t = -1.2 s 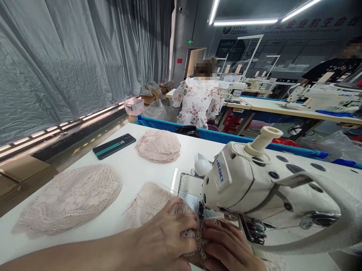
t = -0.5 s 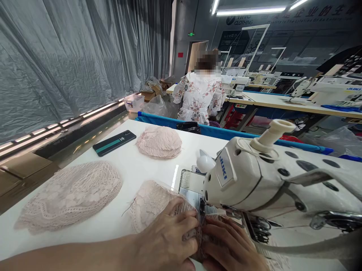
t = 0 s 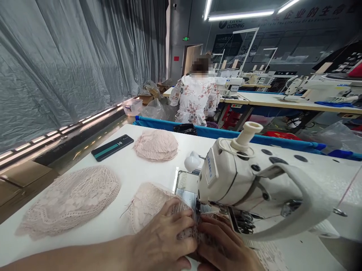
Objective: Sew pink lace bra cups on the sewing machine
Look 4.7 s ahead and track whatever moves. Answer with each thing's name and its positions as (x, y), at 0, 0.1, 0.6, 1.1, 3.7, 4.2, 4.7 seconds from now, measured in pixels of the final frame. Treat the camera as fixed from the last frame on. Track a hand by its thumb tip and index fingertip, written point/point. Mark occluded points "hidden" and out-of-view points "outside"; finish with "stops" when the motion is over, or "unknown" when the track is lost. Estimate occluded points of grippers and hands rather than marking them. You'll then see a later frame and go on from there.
pink lace bra cup pair: (180, 228) (180, 229) (181, 229) (186, 231) outside (153, 141) (167, 145)
left hand: (195, 262)/(193, 247) (195, 262)/(195, 249) (199, 270)/(195, 249) (197, 250)/(196, 233) unknown
right hand: (201, 262)/(197, 244) (200, 262)/(198, 245) (201, 265)/(195, 243) (215, 242)/(207, 230) unknown

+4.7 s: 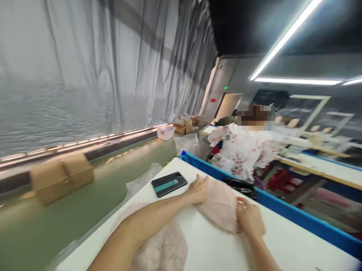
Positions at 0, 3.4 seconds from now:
pink lace bra cup pair: (219, 203) (246, 223)

